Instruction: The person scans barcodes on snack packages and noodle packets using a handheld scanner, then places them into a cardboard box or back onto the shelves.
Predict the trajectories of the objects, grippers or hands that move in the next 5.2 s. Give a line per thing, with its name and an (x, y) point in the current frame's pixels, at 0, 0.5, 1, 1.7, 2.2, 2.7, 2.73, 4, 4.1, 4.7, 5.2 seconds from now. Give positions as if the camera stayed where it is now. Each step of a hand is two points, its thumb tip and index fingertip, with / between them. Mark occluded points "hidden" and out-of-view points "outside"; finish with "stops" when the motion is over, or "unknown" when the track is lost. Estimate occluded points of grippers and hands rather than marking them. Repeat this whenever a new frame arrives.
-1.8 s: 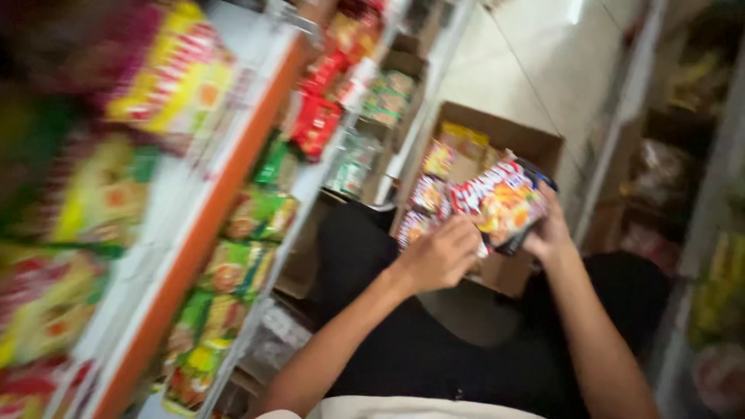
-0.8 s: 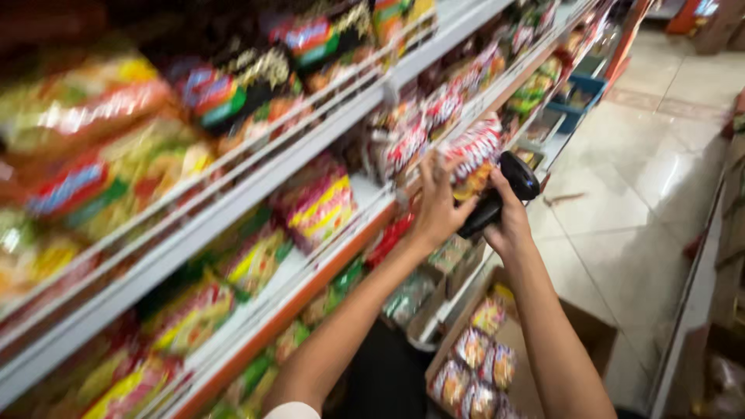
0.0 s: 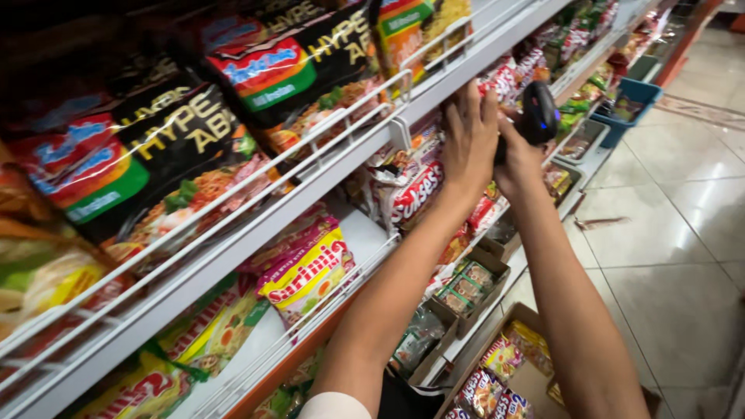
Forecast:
black handheld barcode scanner: (533, 116) (541, 130) (533, 123) (534, 135) (530, 138) (530, 118) (538, 124) (606, 373) (607, 390) (618, 401) outside
Sukses instant noodle packet: (498, 87) (498, 100) (496, 97) (491, 100) (491, 93) (487, 103) (488, 105) hidden hidden hidden hidden
left hand: (488, 118)/(489, 89) (492, 139)/(509, 108) (480, 144)/(495, 105) (472, 135)/(487, 89) (492, 129)/(481, 92) (486, 147)/(472, 108) (487, 147)/(471, 109) (555, 344)/(554, 319) (553, 355)/(552, 332) (542, 361)/(536, 345) (560, 320)/(540, 306)
right hand: (498, 119)/(500, 110) (512, 127)/(513, 119) (501, 127)/(510, 114) (505, 138)/(510, 133) (506, 140)/(506, 125) (500, 125)/(500, 120) (507, 133)/(508, 128) (594, 388)/(605, 383) (602, 409)/(612, 396) outside/(638, 413) outside

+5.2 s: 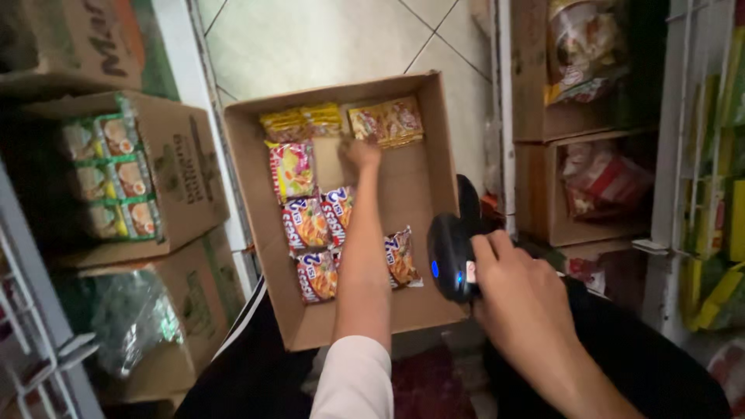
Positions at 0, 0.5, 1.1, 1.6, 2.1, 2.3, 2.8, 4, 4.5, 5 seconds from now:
black handheld barcode scanner: (452, 258) (450, 252) (400, 267) (374, 302) (418, 385) (426, 378) (396, 382) outside outside outside
strip of yellow Masako sachets: (385, 122) (380, 156) (365, 291) outside outside outside outside outside outside outside
left hand: (372, 129)/(344, 127) (376, 172)/(368, 166) (329, 271)/(326, 258) (333, 313)/(325, 298) outside outside/(263, 389) (370, 398)/(336, 364) outside outside outside
right hand: (482, 299)/(477, 253) (481, 293)/(481, 248) (435, 307)/(433, 268) (367, 362)/(383, 323) outside/(377, 378) (379, 399)/(377, 370) (364, 417)/(367, 398) outside outside outside

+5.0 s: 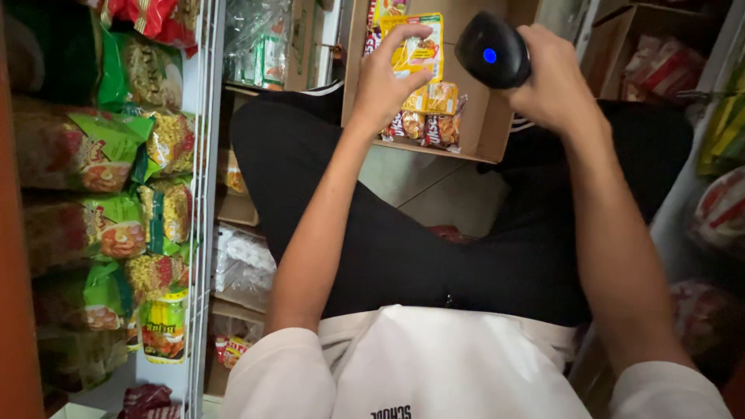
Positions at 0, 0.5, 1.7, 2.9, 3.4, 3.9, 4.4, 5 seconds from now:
black handheld barcode scanner: (494, 51) (477, 88) (534, 55) (493, 89) (479, 79) (513, 28) (490, 87) (483, 84)
strip of yellow Masako sachets: (417, 56) (414, 55) (465, 39) (427, 64) (425, 64) (440, 71) (432, 70) (427, 65)
left hand: (429, 74)/(425, 31) (425, 72)/(423, 24) outside (436, 93)/(442, 48) (428, 77)/(431, 33) (440, 83)/(424, 4) (429, 82)/(422, 8) (431, 75)/(417, 4)
right hand: (495, 81)/(507, 52) (497, 107)/(495, 70) (493, 48)/(497, 41) (516, 116)/(511, 79) (479, 116)/(474, 87) (484, 60)/(486, 40) (515, 113)/(502, 77) (499, 110)/(489, 73)

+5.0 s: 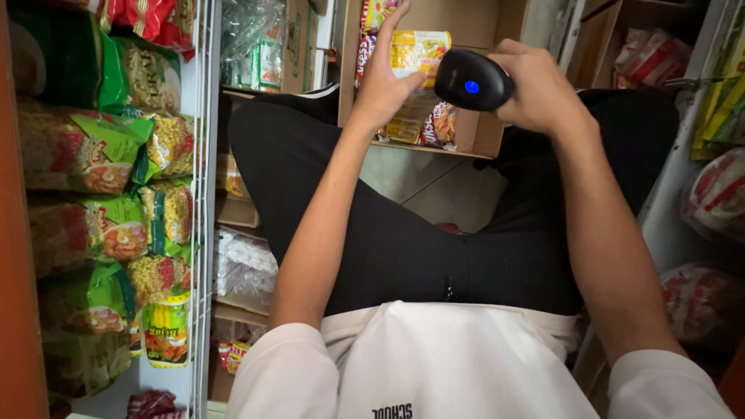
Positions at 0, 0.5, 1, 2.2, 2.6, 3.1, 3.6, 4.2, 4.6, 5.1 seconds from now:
black handheld barcode scanner: (473, 80) (490, 54) (476, 85) (476, 37) (466, 89) (463, 103) (466, 103) (472, 72) stops
strip of yellow Masako sachets: (418, 64) (431, 85) (419, 61) (421, 74) (420, 71) (422, 71) (420, 72) (416, 75) (426, 94) (423, 97)
left hand: (422, 74)/(407, 5) (435, 100)/(411, 18) (419, 76)/outside (428, 80)/(401, 6) (424, 93)/(401, 19) (420, 94)/(406, 19) (419, 97)/(405, 21) (429, 85)/(397, 25) (508, 317)/(535, 324) (506, 406)/(539, 414)
right hand: (489, 106)/(478, 70) (463, 94)/(457, 67) (496, 108)/(487, 73) (451, 81)/(446, 57) (490, 114)/(483, 80) (489, 127)/(477, 93) (492, 126)/(477, 91) (453, 104)/(448, 83) (459, 95)/(454, 83) (455, 99)/(452, 90)

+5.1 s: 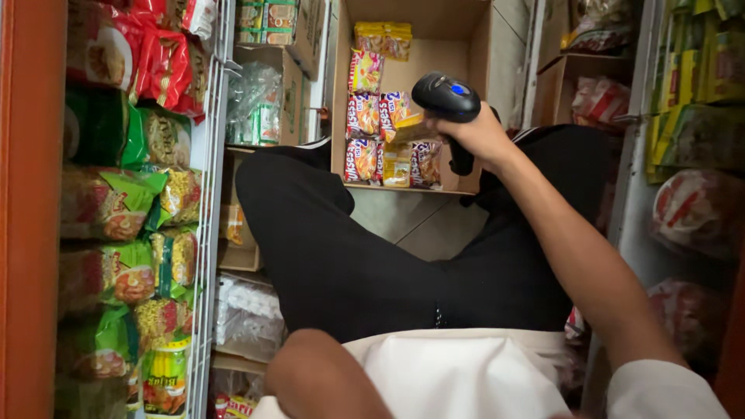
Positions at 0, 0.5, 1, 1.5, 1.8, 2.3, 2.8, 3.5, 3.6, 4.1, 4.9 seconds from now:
black handheld barcode scanner: (447, 102) (454, 91) (458, 79) (474, 75) (458, 86) (455, 132) (461, 82) (464, 118) (460, 126) (448, 122) (448, 109)
strip of yellow Masako sachets: (403, 126) (408, 126) (404, 116) (417, 102) (407, 108) (403, 104) (408, 108) (405, 103) stops
left hand: (479, 411)/(512, 417) (346, 209)/(292, 186) (387, 130)/(368, 102) (424, 120)/(406, 78) (414, 121)/(412, 86) (408, 118)/(405, 86) (396, 98)/(379, 54) (394, 100)/(389, 58) (392, 98)/(390, 58) (391, 90)/(388, 57) (401, 110)/(380, 59)
right hand: (432, 125)/(429, 117) (436, 117)/(432, 107) (436, 102)/(432, 88) (458, 77)/(447, 73) (457, 117)/(458, 91) (480, 150)/(468, 126) (441, 109)/(434, 91) (481, 139)/(472, 109) (480, 144)/(468, 118) (456, 146)/(451, 118) (467, 129)/(459, 102)

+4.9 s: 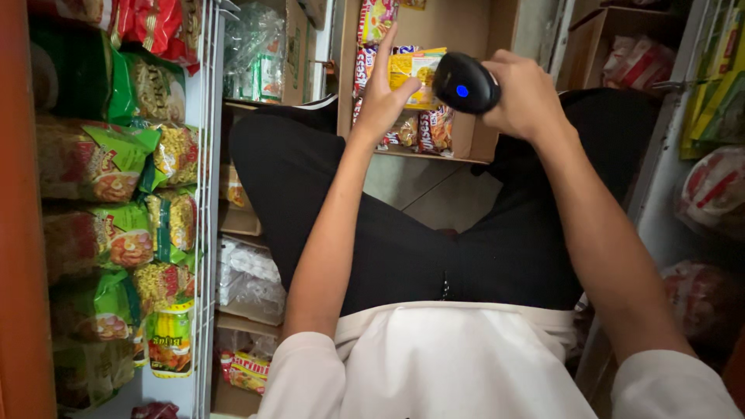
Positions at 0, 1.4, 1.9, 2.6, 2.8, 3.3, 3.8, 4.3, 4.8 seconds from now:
black handheld barcode scanner: (467, 84) (457, 64) (460, 71) (463, 72) (470, 67) (485, 58) (466, 100) (452, 131) (445, 103)
strip of yellow Masako sachets: (416, 79) (406, 79) (406, 87) (411, 89) (420, 81) (425, 82) (404, 86) (402, 96) (404, 92)
left hand: (416, 83)/(395, 25) (331, 107)/(288, 64) (322, 120)/(301, 96) (359, 67)/(363, 61) (400, 83)/(403, 41) (419, 99)/(412, 83) (407, 94)/(393, 67) (407, 115)/(392, 80) (409, 111)/(404, 83)
right hand: (486, 107)/(479, 77) (436, 92)/(433, 75) (436, 99)/(432, 75) (440, 99)/(436, 76) (444, 91)/(442, 68) (458, 76)/(452, 56) (487, 123)/(480, 87) (482, 147)/(462, 117) (436, 135)/(433, 108)

